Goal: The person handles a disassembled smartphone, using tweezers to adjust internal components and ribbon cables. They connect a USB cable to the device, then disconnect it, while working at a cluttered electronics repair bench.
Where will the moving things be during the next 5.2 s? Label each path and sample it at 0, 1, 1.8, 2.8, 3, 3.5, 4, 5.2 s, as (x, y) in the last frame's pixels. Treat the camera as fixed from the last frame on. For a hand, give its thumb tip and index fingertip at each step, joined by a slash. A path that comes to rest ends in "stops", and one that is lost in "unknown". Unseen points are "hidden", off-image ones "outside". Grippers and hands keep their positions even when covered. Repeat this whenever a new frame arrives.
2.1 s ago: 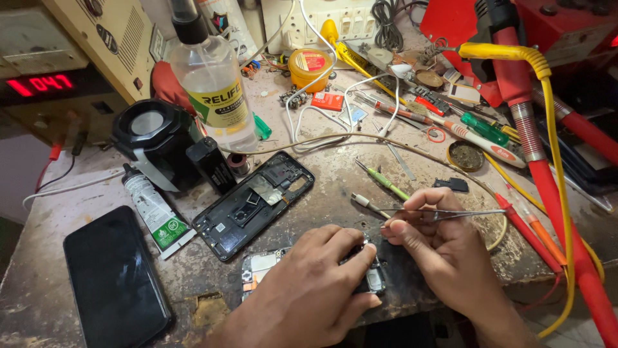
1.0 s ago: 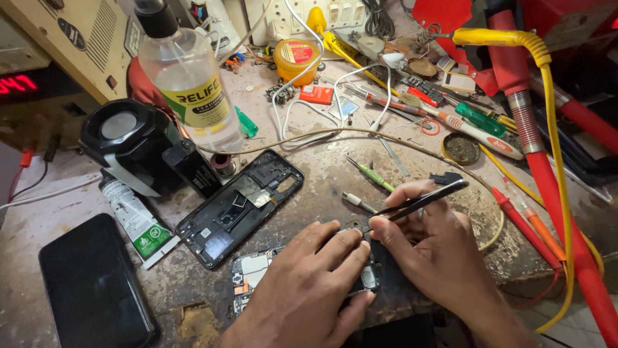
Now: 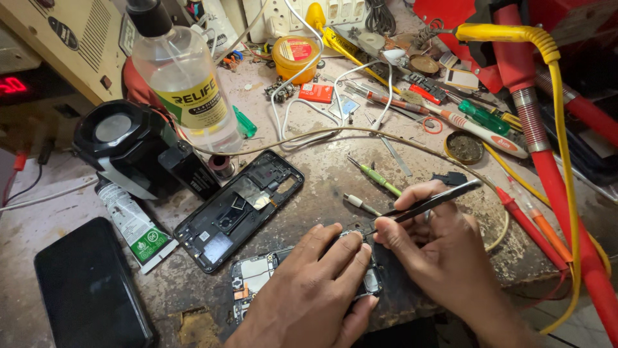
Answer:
metal tweezers: (427, 205) (429, 207) (417, 195) (398, 194) (379, 215) (410, 196) (435, 202) (426, 201)
left hand: (368, 304)/(366, 249) (368, 306)/(368, 252) (369, 306)/(366, 252) (373, 309)/(367, 252) (370, 309)/(361, 255) (372, 306)/(365, 251) (368, 313)/(363, 257) (377, 316)/(358, 251)
right hand: (386, 227)/(401, 208) (386, 225)/(402, 208) (379, 218)/(396, 198) (375, 220)/(370, 193) (371, 233)/(364, 211) (378, 216)/(381, 194) (398, 215)/(401, 206) (387, 225)/(391, 214)

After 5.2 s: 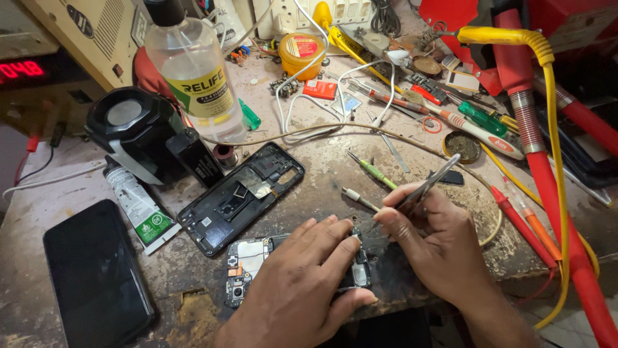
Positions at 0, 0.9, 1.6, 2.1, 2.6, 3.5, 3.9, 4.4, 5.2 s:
metal tweezers: (421, 190) (408, 188) (410, 182) (417, 163) (396, 173) (381, 193) stops
dirty white USB cable: (356, 196) (356, 196) (356, 196) (356, 196) (356, 196) (356, 196) (356, 196) (364, 204) (378, 254)
left hand: (369, 300)/(354, 238) (367, 297)/(361, 243) (372, 295)/(362, 234) (372, 294)/(357, 233) (325, 322)/(298, 246) (324, 323)/(306, 249) (350, 314)/(350, 253) (347, 304)/(353, 252) (352, 305)/(355, 249)
right hand: (384, 215)/(388, 205) (382, 213)/(385, 205) (387, 209)/(387, 168) (415, 193)/(421, 162) (417, 185)/(421, 169) (385, 248)/(380, 230) (421, 208)/(418, 192) (357, 211)/(360, 198) (387, 259)/(382, 241)

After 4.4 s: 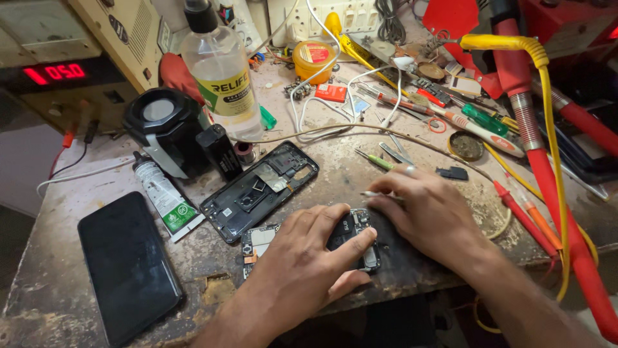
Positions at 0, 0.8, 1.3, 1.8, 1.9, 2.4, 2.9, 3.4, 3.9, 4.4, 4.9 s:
opened smartphone with exposed battery: (310, 247) (317, 246) (316, 248) (319, 269) (317, 270) (316, 264) (357, 219) (368, 212) (368, 211) (368, 211) (372, 215)
metal tweezers: (398, 158) (398, 158) (398, 158) (390, 157) (352, 172) (386, 172) (409, 137) (416, 146) stops
dirty white USB cable: (377, 195) (392, 237) (391, 238) (402, 273) (402, 273) (402, 273) (402, 273) (444, 214) stops
light green precision screwdriver: (380, 161) (380, 161) (380, 161) (380, 161) (380, 161) (380, 176) (393, 134) (384, 145) stops
left hand: (364, 281)/(370, 232) (369, 282)/(372, 229) (369, 282)/(369, 231) (370, 315)/(378, 262) (367, 315)/(375, 266) (367, 309)/(372, 258) (409, 252)/(406, 216) (404, 252)/(406, 188) (390, 256)/(379, 187) (393, 260)/(381, 192) (408, 254)/(399, 184)
right hand: (371, 200)/(374, 188) (400, 243)/(395, 226) (396, 246)/(391, 229) (396, 178)/(388, 166) (358, 192)/(348, 188) (380, 192)/(389, 173) (397, 144)/(406, 135) (420, 221)/(417, 194) (414, 241)/(412, 203) (433, 224)/(430, 196) (432, 221)/(424, 200)

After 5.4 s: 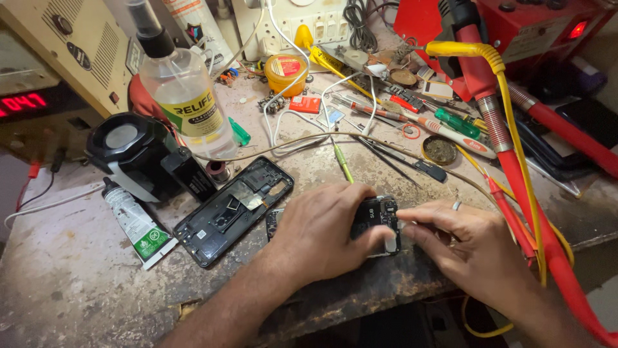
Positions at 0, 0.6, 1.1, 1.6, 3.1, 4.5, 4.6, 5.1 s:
opened smartphone with exposed battery: (334, 230) (327, 226) (323, 222) (322, 222) (319, 224) (320, 222) (318, 220) (322, 228)
left hand: (388, 236)/(368, 196) (381, 205)/(367, 201) (378, 204)/(366, 192) (374, 213)/(366, 192) (367, 196)/(366, 192) (373, 200)/(365, 192) (371, 198)/(364, 192) (358, 206)/(355, 178)
right hand: (408, 234)/(402, 212) (403, 234)/(396, 215) (390, 207)/(380, 198) (387, 208)/(383, 204) (398, 232)/(391, 215) (378, 224)/(362, 195) (376, 219)/(360, 189) (377, 208)/(365, 202)

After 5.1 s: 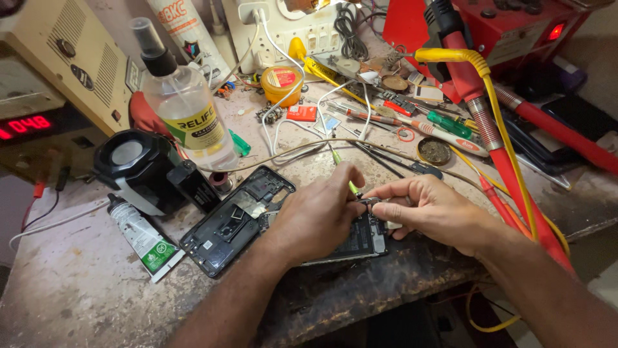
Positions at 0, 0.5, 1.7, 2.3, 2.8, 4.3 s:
opened smartphone with exposed battery: (325, 233) (333, 230) (313, 136) (301, 143) (297, 143) (300, 132)
dirty white USB cable: (394, 225) (394, 225) (394, 225) (363, 188) (365, 194) (363, 189)
left hand: (359, 210)/(355, 183) (349, 222)/(336, 203) (359, 180)/(354, 171) (353, 173)/(346, 166) (351, 175)/(326, 152) (354, 173)/(334, 155)
right hand: (377, 211)/(365, 206) (379, 204)/(376, 210) (381, 170)/(370, 170) (355, 189)/(361, 177) (356, 193)/(362, 179) (362, 198)/(367, 184)

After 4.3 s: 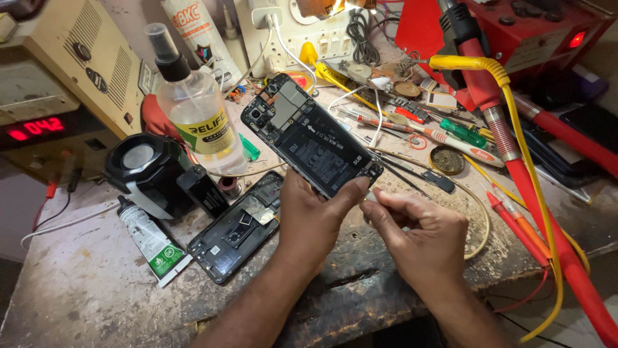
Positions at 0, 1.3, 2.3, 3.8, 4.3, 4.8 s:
opened smartphone with exposed battery: (311, 139) (340, 199) (373, 233) (356, 228) stops
dirty white USB cable: (373, 197) (379, 260) (379, 260) hidden hidden hidden
left hand: (364, 182)/(344, 163) (372, 239)/(339, 201) (329, 256)/(317, 217) (347, 267)/(330, 205) (342, 262)/(328, 205) (355, 256)/(353, 225)
right hand: (371, 207)/(377, 192) (376, 182)/(375, 165) (405, 230)/(391, 222) (427, 289)/(413, 240) (422, 285)/(420, 251) (411, 277)/(416, 249)

